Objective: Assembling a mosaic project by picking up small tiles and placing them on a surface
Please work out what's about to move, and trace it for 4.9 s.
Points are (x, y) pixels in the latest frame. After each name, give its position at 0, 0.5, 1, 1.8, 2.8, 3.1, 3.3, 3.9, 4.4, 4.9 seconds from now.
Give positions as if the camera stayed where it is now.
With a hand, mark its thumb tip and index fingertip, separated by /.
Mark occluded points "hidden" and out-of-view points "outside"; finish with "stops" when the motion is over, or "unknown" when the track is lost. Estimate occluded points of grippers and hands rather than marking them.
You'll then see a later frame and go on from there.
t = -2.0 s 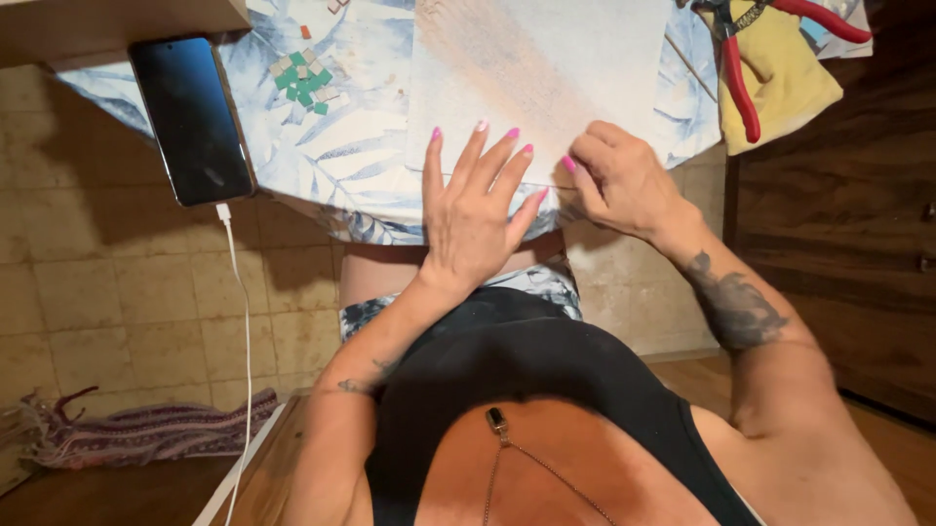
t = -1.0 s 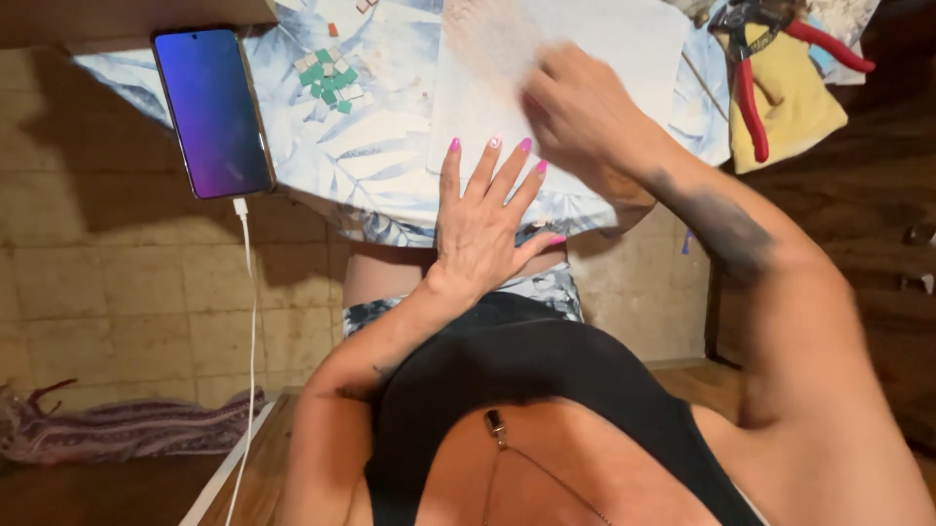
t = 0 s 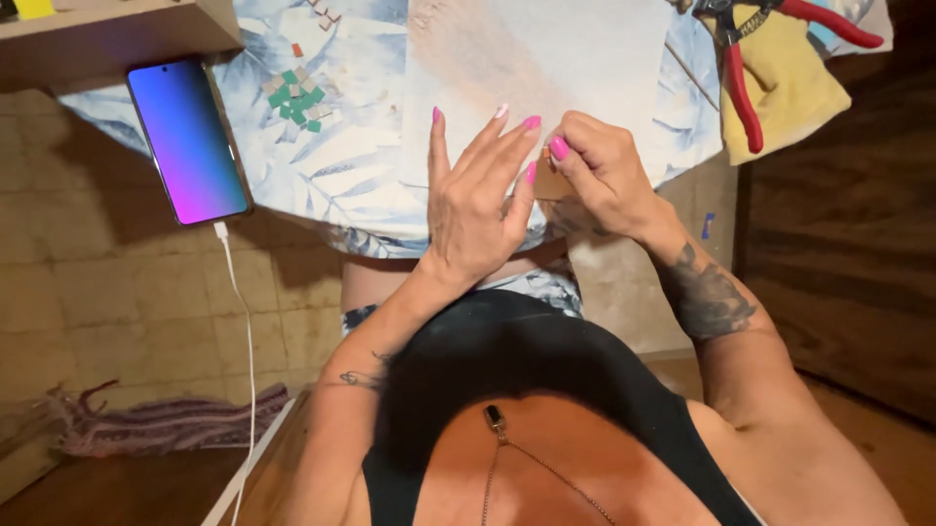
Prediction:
small orange mosaic tile: (550, 156) (538, 159) hidden hidden (464, 150) hidden hidden hidden hidden hidden
left hand: (535, 170)/(542, 131) (532, 171)/(534, 153) (534, 183)/(528, 157) (527, 217)/(509, 168) (463, 160)/(462, 120) (377, 159)/(365, 122) (366, 165)/(357, 131) (349, 167)/(348, 147) (365, 163)/(360, 137) (444, 131)/(439, 87)
right hand: (557, 144)/(558, 170) (548, 142)/(548, 169) (549, 157)/(557, 171) (546, 141)/(555, 133) (468, 133)/(483, 154) (366, 19)/(367, 11) outside outside (299, 3)/(322, 5) (465, 88)/(465, 114)

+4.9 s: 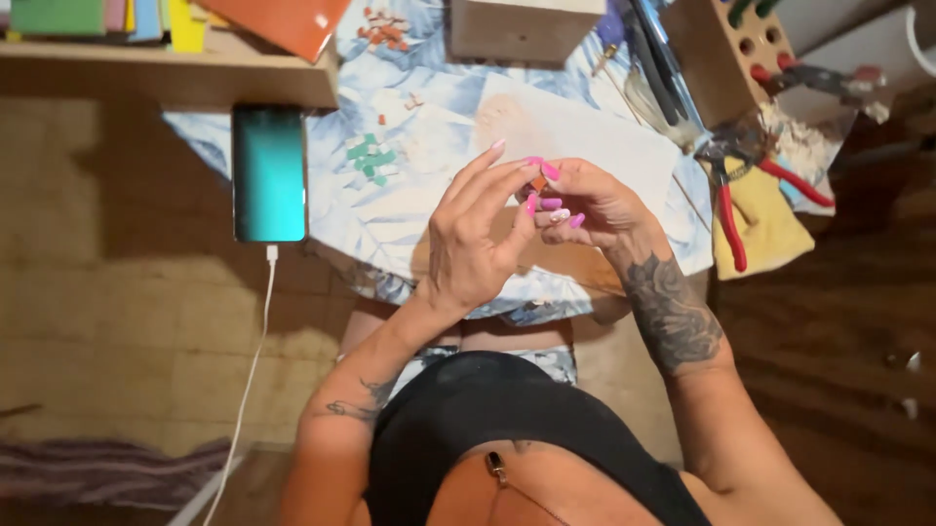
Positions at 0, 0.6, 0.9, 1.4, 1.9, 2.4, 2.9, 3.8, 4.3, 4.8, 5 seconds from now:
small orange mosaic tile: (538, 183) (565, 188) (558, 192) hidden hidden hidden hidden (567, 239) (560, 243) hidden hidden
left hand: (528, 202)/(535, 168) (563, 201)/(568, 179) (558, 204)/(562, 184) (559, 299)/(554, 251) (556, 315)/(550, 252) (562, 321)/(553, 255) (570, 283)/(561, 236) (566, 248)/(566, 234) (555, 254)/(560, 239) (562, 303)/(548, 247) (562, 313)/(542, 254)
right hand: (541, 174)/(533, 193) (569, 171)/(566, 192) (563, 187)/(559, 213) (601, 257)/(614, 262) (539, 189)/(551, 196) (499, 137)/(511, 137) (599, 257)/(598, 263) (569, 230)/(565, 254) (564, 235)/(564, 264) (587, 262)/(597, 264) (552, 219)/(563, 227)

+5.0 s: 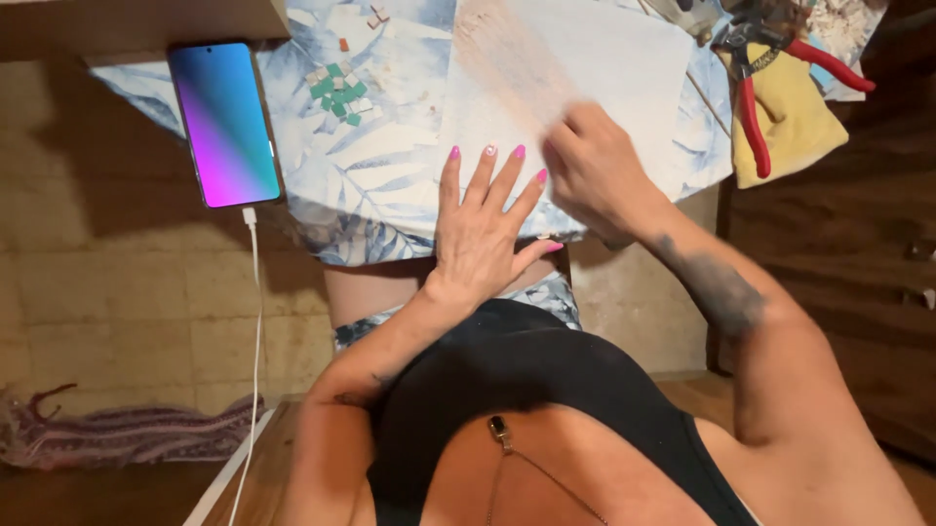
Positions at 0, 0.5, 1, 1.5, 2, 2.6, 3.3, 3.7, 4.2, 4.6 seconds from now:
left hand: (563, 243)/(537, 180) (559, 248)/(541, 174) (551, 251)/(538, 178) (553, 253)/(542, 178) (568, 215)/(548, 162) (562, 190)/(575, 168) (554, 201)/(551, 180) (553, 248)/(534, 192) (551, 254)/(533, 189) (547, 253)/(530, 190)
right hand: (546, 139)/(560, 147) (582, 174)/(598, 188) (505, 109)/(524, 117) (464, 51)/(473, 51) (600, 172)/(599, 184) (578, 168)/(575, 192) (564, 177)/(568, 194) (541, 149)/(550, 150) (573, 186)/(585, 191) (500, 101)/(513, 99)

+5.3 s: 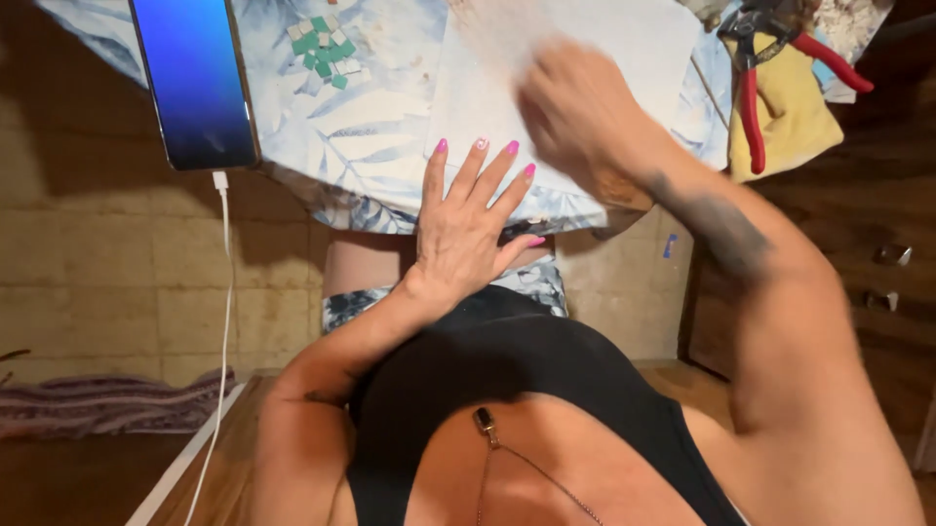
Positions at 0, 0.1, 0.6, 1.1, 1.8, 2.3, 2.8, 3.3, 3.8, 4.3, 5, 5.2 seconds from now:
small orange mosaic tile: hidden hidden (577, 156) (573, 152) (565, 168) (560, 163) (558, 168) hidden hidden hidden hidden (569, 178)
left hand: (542, 239)/(533, 173) (543, 238)/(534, 172) (565, 174)/(567, 136) (562, 173)/(571, 148) (559, 174)/(562, 162) (555, 172)/(558, 157) (552, 175)/(556, 162) (552, 188)/(552, 160) (535, 217)/(529, 169) (545, 227)/(530, 165) (561, 211)/(553, 160) (560, 200)/(578, 160)
right hand: (524, 109)/(537, 103) (582, 174)/(592, 168) (590, 148)/(576, 172) (586, 137)/(575, 161) (577, 144)/(573, 175) (574, 146)/(563, 175) (563, 152)/(560, 177) (565, 161)/(567, 178) (501, 69)/(516, 78) (567, 150)/(582, 159) (608, 184)/(607, 191) (585, 167)/(561, 186)

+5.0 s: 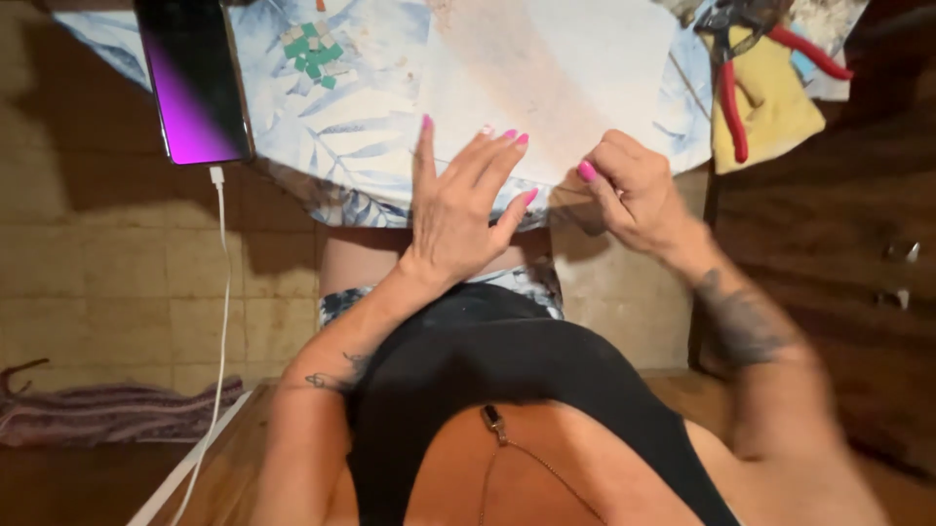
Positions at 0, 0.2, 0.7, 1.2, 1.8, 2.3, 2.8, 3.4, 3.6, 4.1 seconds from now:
small orange mosaic tile: hidden (542, 161) (537, 131) (533, 136) (489, 82) hidden hidden hidden hidden hidden
small orange mosaic tile: hidden hidden hidden hidden hidden hidden hidden outside (416, 8) (482, 24)
left hand: (539, 195)/(529, 146) (532, 180)/(547, 141) (530, 138)/(542, 116) (512, 138)/(536, 135) (468, 128)/(474, 84) (429, 110)/(432, 73) (431, 106)/(433, 72) (404, 101)/(384, 65) (395, 38)/outside (486, 37)/(485, 0)
right hand: (587, 171)/(588, 180) (559, 151)/(539, 172) (551, 127)/(533, 156) (546, 131)/(526, 157) (498, 66)/(504, 84) outside outside outside (427, 11)/(428, 20) (487, 32)/(482, 36)

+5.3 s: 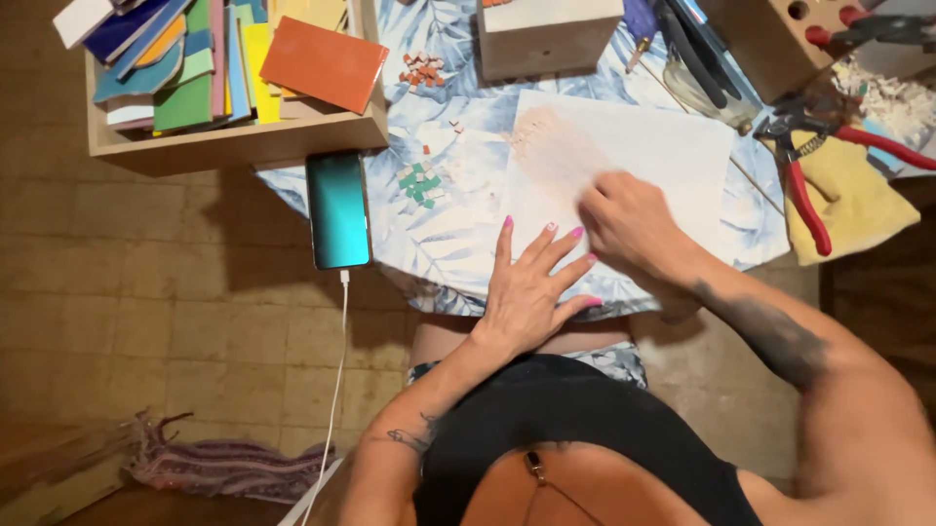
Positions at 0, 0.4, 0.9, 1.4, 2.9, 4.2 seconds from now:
left hand: (599, 298)/(593, 259) (602, 311)/(593, 260) (602, 310)/(591, 258) (608, 265)/(596, 216) (597, 274)/(587, 241) (594, 310)/(583, 262)
right hand: (583, 209)/(596, 211) (598, 232)/(609, 224) (526, 163)/(540, 164) (613, 229)/(619, 259) (608, 244)/(614, 255) (529, 142)/(542, 144)

